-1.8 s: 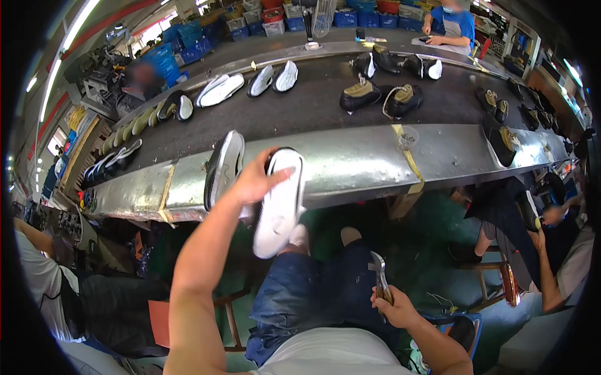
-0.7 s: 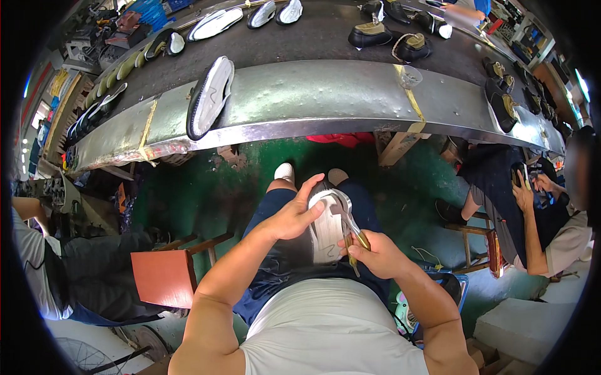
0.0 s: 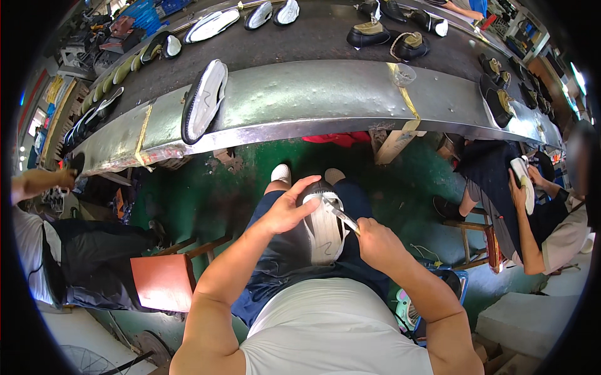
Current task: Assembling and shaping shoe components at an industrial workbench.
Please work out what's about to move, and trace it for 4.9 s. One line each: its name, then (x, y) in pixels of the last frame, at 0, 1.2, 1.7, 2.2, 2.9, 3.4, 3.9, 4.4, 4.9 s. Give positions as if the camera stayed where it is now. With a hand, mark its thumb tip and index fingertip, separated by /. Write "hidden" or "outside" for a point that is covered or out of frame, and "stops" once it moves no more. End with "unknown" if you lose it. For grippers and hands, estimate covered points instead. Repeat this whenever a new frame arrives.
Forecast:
metal lasting pliers: (344, 217) (366, 211) (370, 212) (355, 218) (359, 238) (341, 245) (353, 215) (356, 208) (377, 220)
black shoe with white insole: (322, 225) (339, 221) (343, 221) (328, 223) (337, 223) (337, 219) (337, 215) (342, 215) (333, 208)
left hand: (319, 204)/(323, 180) (312, 185)/(318, 194) (336, 225)/(325, 209) (324, 206)/(313, 218) (327, 253)/(311, 220) (311, 214)/(315, 212) (325, 222)/(321, 203) (338, 229)/(341, 206) (316, 239)/(308, 203)
right hand: (359, 235)/(362, 229) (352, 234)/(352, 223) (354, 236)/(358, 225) (344, 241)/(354, 230) (370, 252)/(370, 241) (348, 258)/(353, 251) (364, 230)/(366, 218) (356, 217)/(364, 218) (372, 240)/(372, 234)

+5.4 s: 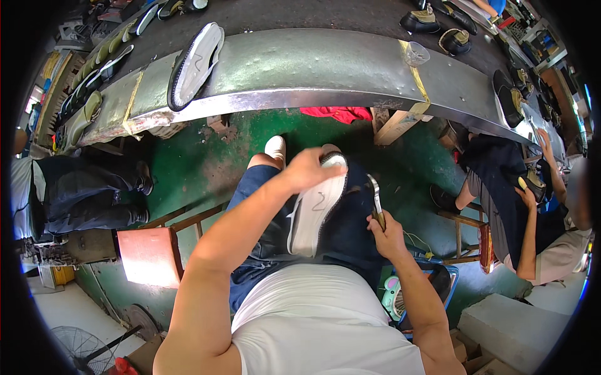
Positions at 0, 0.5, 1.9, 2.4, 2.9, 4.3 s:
metal lasting pliers: (377, 202) (345, 208) (342, 212) (347, 177) (340, 223) (334, 247)
black shoe with white insole: (317, 204) (330, 199) (326, 195) (329, 197) (325, 199) (328, 205)
left hand: (343, 174)/(330, 157) (316, 198)/(317, 194) (326, 182)/(326, 179) (335, 188)/(329, 183) (336, 187)/(334, 185) (326, 202)/(316, 182)
right hand: (373, 220)/(374, 214) (355, 226)/(355, 210) (346, 222)/(337, 229) (354, 188)/(361, 203) (356, 239)/(353, 220) (350, 258)/(352, 252)

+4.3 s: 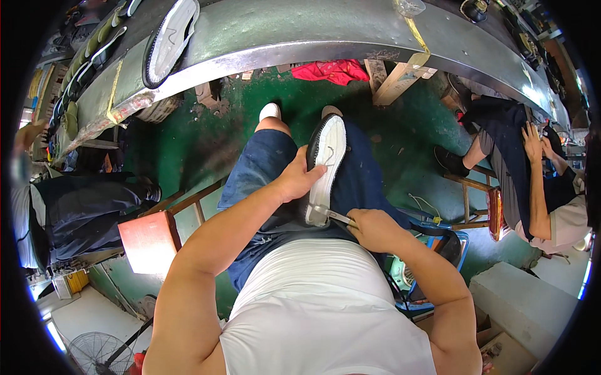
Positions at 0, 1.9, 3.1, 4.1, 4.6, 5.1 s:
metal lasting pliers: (336, 216) (360, 178) (359, 177) (359, 177) (366, 181) (322, 181)
black shoe with white insole: (325, 169) outside outside stops
black shoe with white insole: (171, 41) (171, 41) (303, 164) (304, 168) (292, 170) (293, 181)
left hand: (325, 167)/(313, 147) outside (316, 101)/(317, 91) (304, 121)/(307, 111) (296, 127)/(302, 108) (278, 154)/(276, 119)
right hand: (353, 227)/(355, 221) (365, 180)/(354, 194) (359, 183)/(349, 194) (360, 182)/(350, 193) (359, 204)/(354, 196) (328, 214)/(323, 197)

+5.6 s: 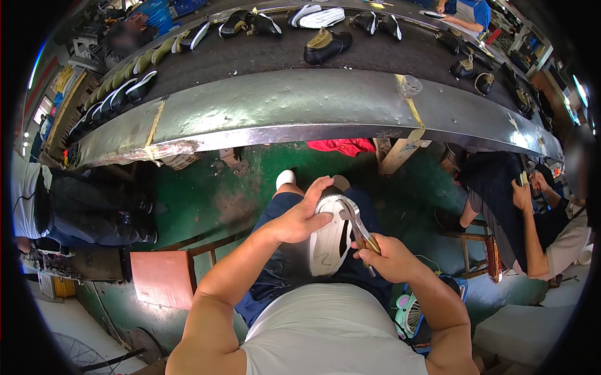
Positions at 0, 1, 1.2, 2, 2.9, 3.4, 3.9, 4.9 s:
metal lasting pliers: (361, 232) (342, 215) (339, 220) (368, 275) (377, 184) (367, 243) (360, 243) (369, 229)
black shoe with white insole: (330, 232) (319, 227) (321, 228) (337, 241) (344, 221) (341, 233) (348, 232) (347, 224)
left hand: (329, 217)/(332, 181) (310, 208)/(318, 180) (315, 196)/(320, 179) (335, 276)/(338, 249) (333, 243)/(329, 205) (328, 221)/(331, 221) (335, 252)/(329, 221) (338, 232)/(347, 211)
right hand: (361, 253)/(358, 248) (346, 228)/(348, 220) (351, 240)/(355, 232) (346, 262)/(353, 250) (367, 199)/(365, 197) (348, 251)/(352, 241) (374, 257)/(370, 239) (374, 246)/(376, 241)

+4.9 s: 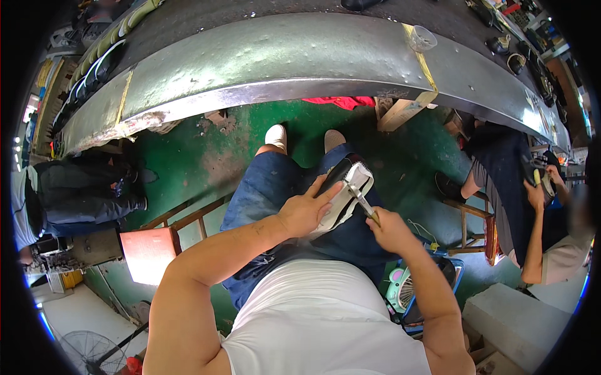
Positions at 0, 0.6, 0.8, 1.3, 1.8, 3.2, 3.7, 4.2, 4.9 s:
metal lasting pliers: (362, 202) (357, 192) (341, 211) (380, 212) (361, 209) (344, 202) (353, 166) (358, 211) (348, 226)
black shoe with white insole: (338, 197) (334, 200) (335, 196) (332, 186) (330, 194) (324, 192) (331, 198) (327, 196) (332, 200)
left hand: (327, 205)/(338, 181) (312, 208)/(305, 193) (315, 218)/(309, 189) (337, 195)/(332, 129) (326, 194)/(321, 181) (325, 174)/(323, 167) (338, 177)/(326, 169) (343, 181)/(329, 171) (340, 194)/(323, 172)
right hand: (368, 222)/(370, 216) (359, 212)/(365, 209) (346, 224)/(353, 223) (373, 228)/(369, 218) (366, 233)/(368, 223) (344, 213)/(338, 219) (361, 180)/(365, 193) (371, 232)/(373, 228) (356, 242)/(361, 235)

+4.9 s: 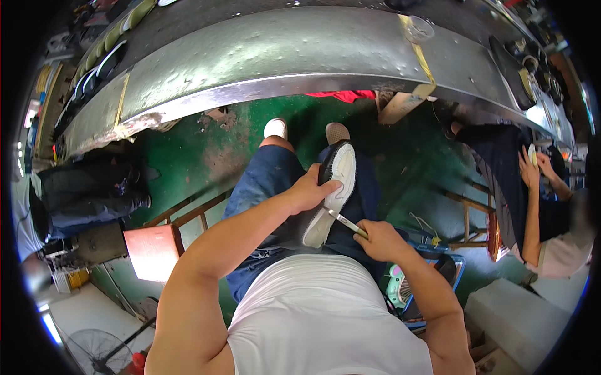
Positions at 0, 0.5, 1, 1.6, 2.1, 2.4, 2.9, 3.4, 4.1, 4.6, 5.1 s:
metal lasting pliers: (346, 221) (341, 244) (355, 188) (452, 66) (450, 52) (452, 57) (451, 59) (457, 67) (447, 56) (440, 50) (437, 45)
black shoe with white insole: (331, 194) (332, 190) (328, 189) (304, 63) outside outside stops
black shoe with white insole: outside outside outside outside outside outside outside outside outside (210, 34) (199, 69)
black shoe with white insole: outside outside outside outside outside outside outside outside outside (177, 3) (163, 39)
left hand: (337, 188)/(321, 166) (331, 198)/(313, 164) (322, 219)/(306, 181) (276, 94)/(273, 57) outside outside outside outside outside (166, 36)/(168, 41) (168, 29)/(145, 32)
right hand: (354, 237)/(358, 230) (357, 256)/(362, 250) (354, 213)/(361, 218) (451, 81)/(460, 75) (452, 64)/(463, 60) (454, 69)/(466, 63) (453, 70)/(465, 65) (456, 75)/(468, 71) (450, 67)/(461, 62) (448, 63)/(458, 58) (443, 58)/(454, 53)

